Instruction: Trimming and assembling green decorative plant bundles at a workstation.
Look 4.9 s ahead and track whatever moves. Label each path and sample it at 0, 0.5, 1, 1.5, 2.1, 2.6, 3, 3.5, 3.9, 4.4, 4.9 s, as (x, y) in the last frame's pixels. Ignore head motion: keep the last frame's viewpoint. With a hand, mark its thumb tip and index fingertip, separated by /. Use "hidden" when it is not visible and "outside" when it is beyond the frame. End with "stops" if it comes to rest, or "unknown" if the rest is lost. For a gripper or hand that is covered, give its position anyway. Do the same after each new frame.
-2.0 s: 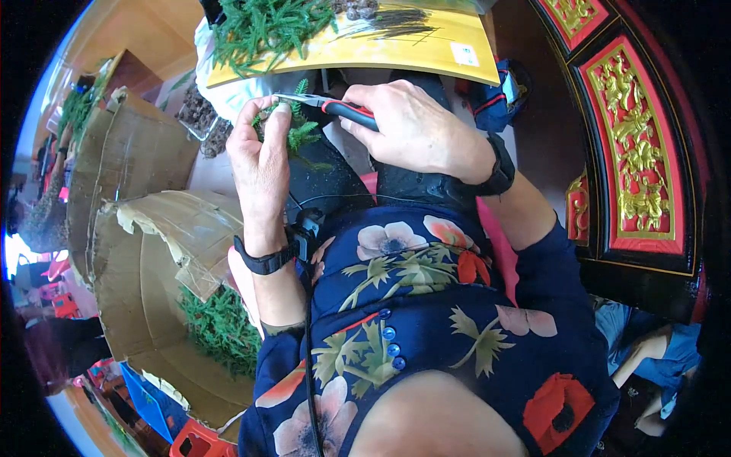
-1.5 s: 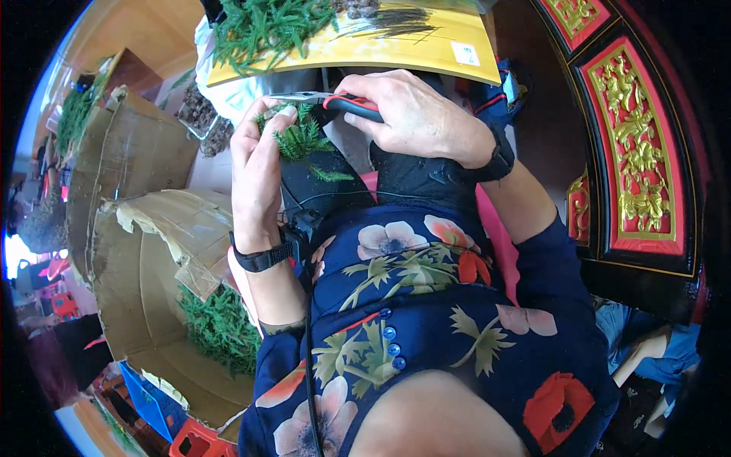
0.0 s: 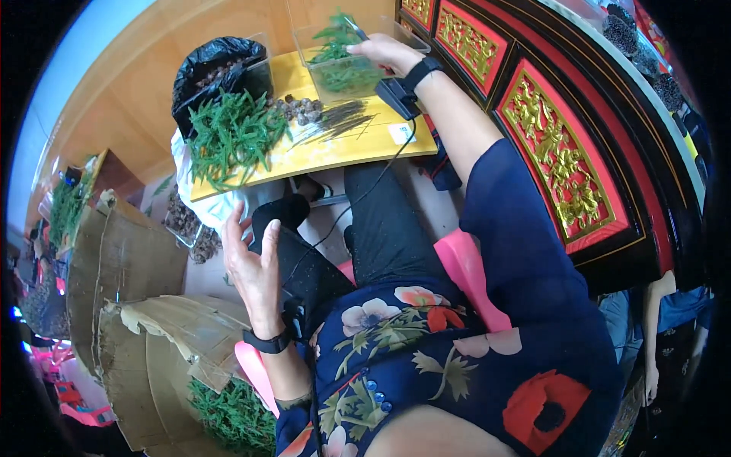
red-handled pliers: (358, 31) (403, 114) (401, 117) stops
small frosted pine cone: hidden hidden hidden (299, 123) (317, 102) (289, 186) (270, 205) (273, 210) (284, 211) (280, 218) (285, 219)
thin dark wire: hidden hidden hidden hidden (341, 98) (308, 185) (290, 208) (291, 210) (273, 205) (262, 212) (266, 213)
left hand: (271, 223)/(238, 202) (287, 222)/(259, 201) (308, 166)/(293, 152) (306, 128)/(300, 118) (316, 103)/(311, 101) (292, 194)/(282, 175) (274, 215)/(259, 195) (284, 221)/(259, 201) (290, 221)/(272, 202) (257, 222)/(261, 208) (261, 221)/(264, 205)
right hand: (344, 54)/(357, 55) (386, 129)/(410, 114) (371, 125)/(370, 113) (362, 126)/(363, 126) (361, 104)/(354, 101) (325, 185)/(319, 177) (311, 209)/(304, 202) (314, 210)/(308, 203) (312, 210)/(305, 193) (309, 217)/(307, 209) (310, 217)/(309, 211)

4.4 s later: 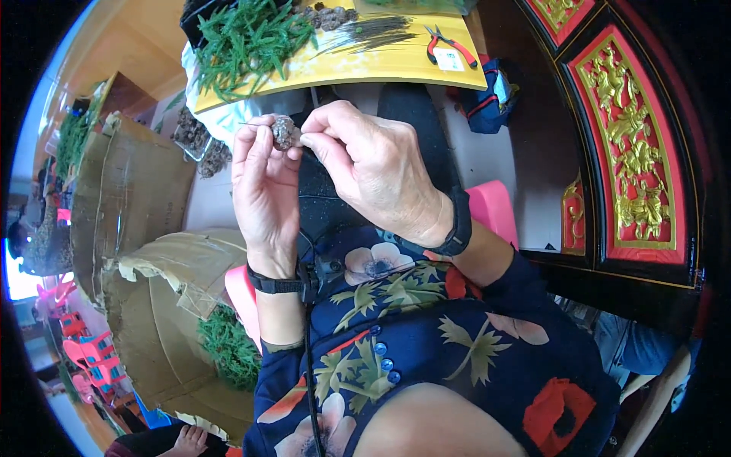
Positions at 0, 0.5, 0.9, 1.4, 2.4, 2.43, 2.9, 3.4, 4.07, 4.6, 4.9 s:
small frosted pine cone: (284, 134) (290, 136) (283, 132) (285, 134) (301, 142) (303, 143) (310, 157) (298, 149) (311, 156) (317, 153) (318, 152)
thin dark wire: (260, 126) (266, 126) (262, 126) (264, 127) (275, 132) (276, 133) (286, 143) (294, 124) (304, 119) (315, 127) (322, 132)
left hand: (254, 137)/(261, 121) (260, 136)/(265, 117) (256, 135)/(262, 116) (254, 140)/(262, 121) (268, 141)/(284, 126) (269, 141)/(286, 127) (285, 149)/(297, 145) (299, 141)/(284, 118) (306, 139)/(326, 133) (298, 142)/(311, 144) (308, 149)/(329, 148)
right hand: (321, 136)/(319, 125) (322, 135)/(321, 128) (325, 130)/(323, 127) (323, 132)/(321, 127) (333, 121)/(331, 117) (334, 121)/(333, 116) (335, 132)/(336, 121) (307, 137)/(307, 126) (320, 130)/(318, 131) (329, 137)/(318, 126) (342, 133)/(331, 126)

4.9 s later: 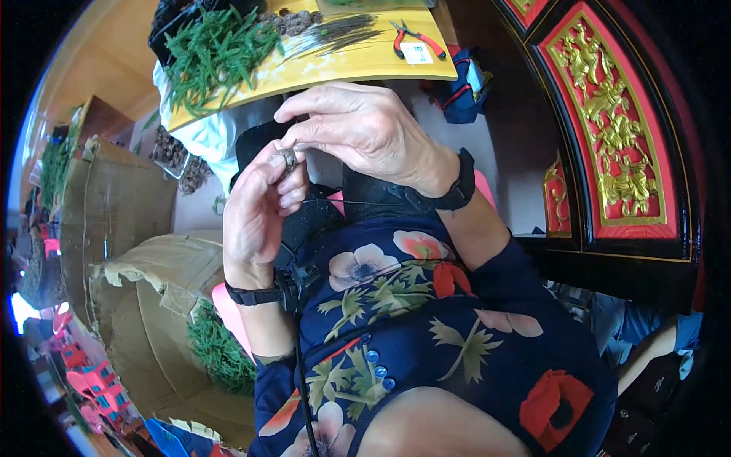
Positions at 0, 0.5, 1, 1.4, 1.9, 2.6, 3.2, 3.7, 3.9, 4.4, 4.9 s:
small frosted pine cone: (287, 160) (279, 148) (292, 150) (299, 162) (289, 144) (330, 111) (329, 140) (327, 143) (329, 146) (333, 135) (285, 118)
thin dark wire: (289, 139) (294, 135) (298, 130) (304, 122) (291, 120) (332, 92) hidden hidden hidden hidden hidden
green fir sprig: hidden hidden hidden hidden hidden hidden hidden (231, 26) (237, 14) (247, 7) (266, 93)
left hand: (276, 158)/(298, 155) (295, 150)/(296, 139) (293, 149)/(306, 152) (293, 151)/(312, 155) (294, 137)/(296, 140) (310, 98)/(306, 100) (259, 50)/(250, 45) (226, 16)/(226, 19) (209, 8)/(217, 4) (223, 3)/outside (259, 112)/(255, 97)
right hand: (309, 139)/(297, 133) (304, 134)/(299, 125) (318, 139)/(300, 122) (317, 141)/(304, 133) (305, 108)/(302, 111) (341, 99)/(333, 101) (338, 121)/(330, 128) (333, 126)/(327, 132) (333, 128)/(327, 135) (336, 122)/(332, 128) (296, 95)/(292, 92)

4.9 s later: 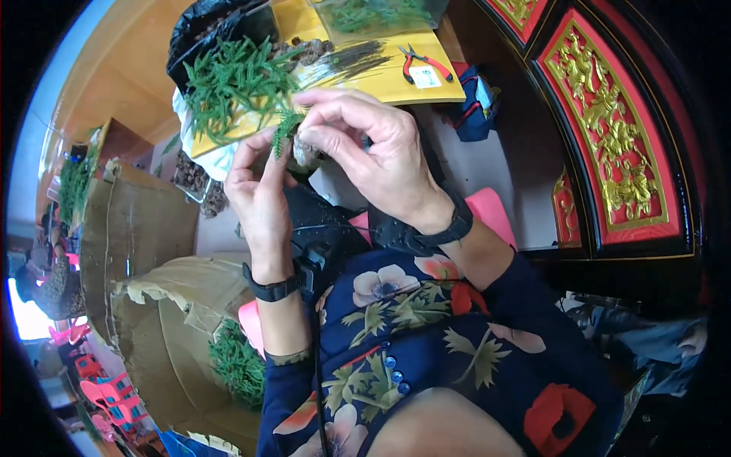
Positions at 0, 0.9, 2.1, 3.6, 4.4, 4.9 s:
small frosted pine cone: (305, 150) (327, 172) hidden hidden hidden (324, 180)
green fir sprig: (286, 126) (297, 142) (302, 142) (310, 142) (315, 138) (305, 143)
left hand: (280, 144)/(275, 129) (282, 156)/(279, 150) (282, 152)/(291, 153) (293, 152)/(299, 158) (309, 154)/(314, 151) (288, 154)/(293, 146)
right hand: (314, 129)/(310, 126) (325, 151)/(328, 148) unknown

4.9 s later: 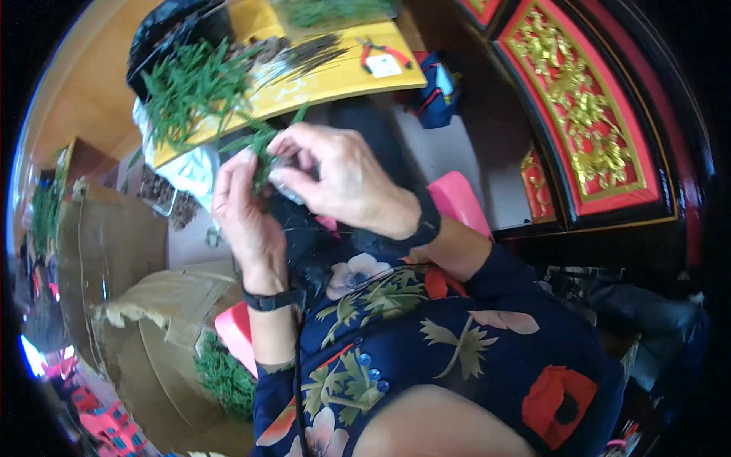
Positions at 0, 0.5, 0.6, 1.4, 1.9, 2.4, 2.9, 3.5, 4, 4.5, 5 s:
small frosted pine cone: (283, 178) (287, 189) (287, 188) (295, 164) (301, 149) (291, 168) (292, 169) (284, 192) (303, 203) (294, 229) (312, 192)
green fir sprig: (262, 142) (271, 143) (268, 143) (282, 120) (280, 132) (275, 138) (281, 138) (301, 169) (323, 193) (321, 221) (317, 168)
left hand: (245, 155)/(250, 147) (246, 157)/(246, 156) (242, 160)/(244, 162) (274, 143)/(276, 137) (282, 159)/(271, 147) (271, 167)/(259, 146) (269, 167)/(266, 149) (265, 172)/(272, 161) (287, 177)/(299, 171) (292, 191)/(305, 182) (302, 168)/(303, 157)
right hand: (283, 168)/(283, 152) (286, 172)/(281, 153) (284, 170)/(282, 155) (298, 144)/(303, 141) (301, 159)/(315, 145) (289, 178)/(305, 153) (283, 183)/(303, 145) (556, 209)/(535, 129) (308, 152)/(297, 152) (309, 185)/(301, 182) (309, 140)/(297, 123)

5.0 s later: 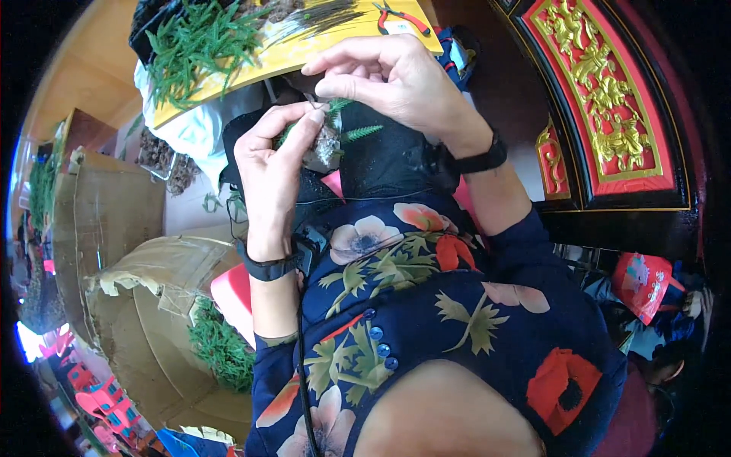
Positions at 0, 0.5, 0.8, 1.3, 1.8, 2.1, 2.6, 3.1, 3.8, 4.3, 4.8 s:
small frosted pine cone: (327, 145) (302, 167) (299, 173) (303, 158) (319, 153) (296, 158) (299, 158) (289, 154) (275, 163) (323, 150) (306, 137)
green fir sprig: (333, 120) (330, 161) (326, 165) (328, 150) (302, 136) (327, 156) (329, 156) (321, 156) (318, 164) (310, 109) (312, 116)
left hand: (318, 119)/(319, 108) (295, 134)/(307, 130) (298, 142)/(311, 143) (292, 123)/(305, 117) (305, 125)/(309, 121) (292, 122)/(306, 120) (295, 121)/(311, 120) (283, 117)/(299, 116) (278, 117)/(293, 124) (311, 115)/(304, 122) (289, 110)/(292, 100)
right hand: (329, 88)/(318, 70) (328, 122)/(304, 111) (318, 132)/(308, 121) (319, 114)/(302, 96) (327, 108)/(316, 94) (314, 106)/(303, 90) (316, 102)/(302, 92) (316, 99)/(305, 84) (316, 109)/(308, 100) (321, 103)/(325, 94) (380, 36)/(404, 24)

